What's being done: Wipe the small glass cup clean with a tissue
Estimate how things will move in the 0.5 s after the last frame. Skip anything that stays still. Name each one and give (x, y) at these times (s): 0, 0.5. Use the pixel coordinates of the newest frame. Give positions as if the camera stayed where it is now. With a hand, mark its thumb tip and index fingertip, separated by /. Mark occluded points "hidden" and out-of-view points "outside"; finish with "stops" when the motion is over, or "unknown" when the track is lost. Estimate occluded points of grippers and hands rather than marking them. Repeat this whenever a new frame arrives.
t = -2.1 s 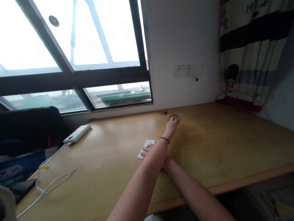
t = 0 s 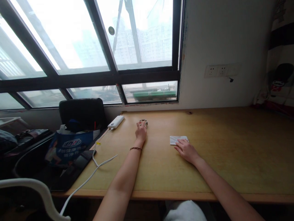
white tissue: (178, 140) (171, 144)
left hand: (147, 126)/(145, 121) (176, 156)/(175, 153)
right hand: (176, 147)/(175, 145) (189, 148)/(184, 147)

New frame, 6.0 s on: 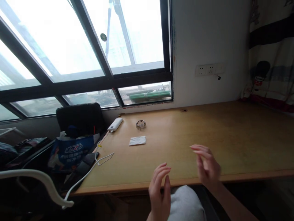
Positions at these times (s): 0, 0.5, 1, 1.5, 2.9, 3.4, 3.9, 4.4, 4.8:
small faceted glass cup: (141, 125) (141, 125) (141, 125) (141, 125) (141, 125) (141, 125) (164, 127) (174, 133) (169, 133)
white tissue: (137, 141) (137, 141) (137, 141) (172, 139) (174, 136) (172, 133) (172, 134) (177, 135) (175, 135)
left hand: (167, 179)/(170, 172) (174, 140)/(177, 139) (160, 137)/(151, 134) (170, 143)/(169, 142) (166, 136)/(165, 133) (144, 128)/(142, 124) (164, 135)/(168, 132) (175, 140)/(167, 130) (173, 139)/(168, 131)

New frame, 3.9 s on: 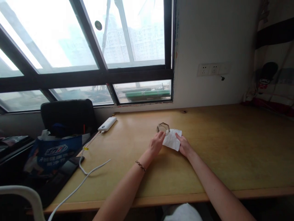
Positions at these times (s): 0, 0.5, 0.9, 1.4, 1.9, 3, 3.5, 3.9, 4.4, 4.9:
small faceted glass cup: (163, 129) (174, 137) (168, 137) (165, 136) (168, 139) (170, 140) (171, 140) (172, 137) stops
white tissue: (172, 139) (179, 140) (177, 141) (170, 146) (174, 146) (175, 141) (176, 143) (172, 145) (176, 142) (175, 145)
left hand: (163, 138)/(167, 135) (175, 145)/(166, 132) (173, 144)/(166, 133) (171, 142)/(162, 133) (174, 146)/(164, 135) (175, 147)/(166, 135) (177, 150)/(169, 134) (170, 140)/(170, 136) (171, 140)/(173, 138) (172, 142)/(173, 140)
right hand: (175, 134)/(173, 133) (177, 134)/(175, 133) (184, 131)/(175, 133) (173, 139)/(170, 141) (176, 135)/(173, 141) (175, 138)/(175, 135) (176, 139)/(175, 141) (171, 141)/(169, 142) (178, 137)/(177, 140) (174, 141)/(174, 145)

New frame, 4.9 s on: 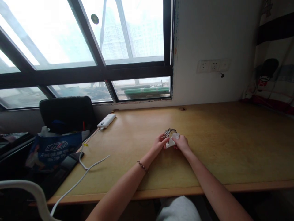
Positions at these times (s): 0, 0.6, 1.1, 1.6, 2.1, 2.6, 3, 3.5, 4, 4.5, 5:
small faceted glass cup: (170, 135) (169, 136) (170, 135) (169, 137) (169, 136) (170, 136) (169, 141) (170, 135) (171, 136) (171, 137) (170, 134)
left hand: (170, 138)/(171, 136) (169, 136)/(170, 138) (170, 138)/(169, 135) (167, 136)/(169, 138) (171, 140)/(171, 139) (172, 140)/(173, 137) (167, 136)/(170, 144) (171, 138)/(172, 138) (172, 141)/(172, 139) (169, 137)/(171, 140) (168, 137)/(171, 136)
right hand: (172, 138)/(172, 142) (177, 132)/(175, 137) (170, 138)/(170, 137) (173, 135)/(172, 139) (172, 138)/(172, 141) (173, 137)/(172, 142) (171, 138)/(172, 142) (172, 136)/(171, 140) (173, 138)/(173, 142) (173, 135)/(173, 141) unknown

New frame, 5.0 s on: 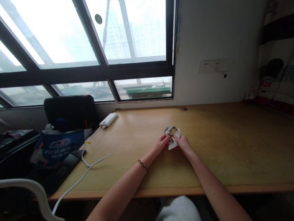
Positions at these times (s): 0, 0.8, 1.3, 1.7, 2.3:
small faceted glass cup: (171, 134) (170, 136) (168, 143) (171, 136) (171, 134)
left hand: (170, 136)/(173, 136) (173, 140)/(173, 135) (169, 138)/(172, 145) (161, 133)/(171, 140) (171, 138)/(172, 137)

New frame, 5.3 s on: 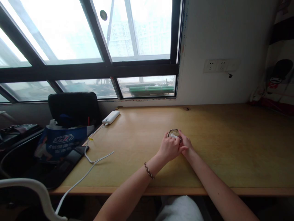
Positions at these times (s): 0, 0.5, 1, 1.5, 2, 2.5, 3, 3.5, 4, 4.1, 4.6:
small faceted glass cup: (175, 136) (174, 136) (176, 135) (182, 132) (179, 134) (176, 137) (172, 133) (177, 133) (179, 137) (178, 137) (174, 130)
white tissue: (174, 136) (176, 134) (178, 137) (172, 139) (169, 135) (169, 137) (166, 133) (172, 132) (175, 131) (173, 132) (167, 132)
left hand: (187, 149)/(179, 144) (184, 150)/(182, 141) (184, 148)/(181, 144) (168, 133)/(169, 138) (167, 133)/(171, 133) (172, 136)/(176, 134) (174, 138)/(170, 132) (181, 145)/(176, 130) (183, 148)/(178, 130) (181, 145)/(176, 130) (172, 135)/(174, 132)
right hand: (180, 131)/(177, 135) (179, 132)/(176, 133) (180, 131)/(179, 133) (187, 128)/(183, 132) (185, 129)/(180, 132) (182, 129)/(179, 130) (174, 134)/(172, 133) (182, 130)/(180, 130) stops

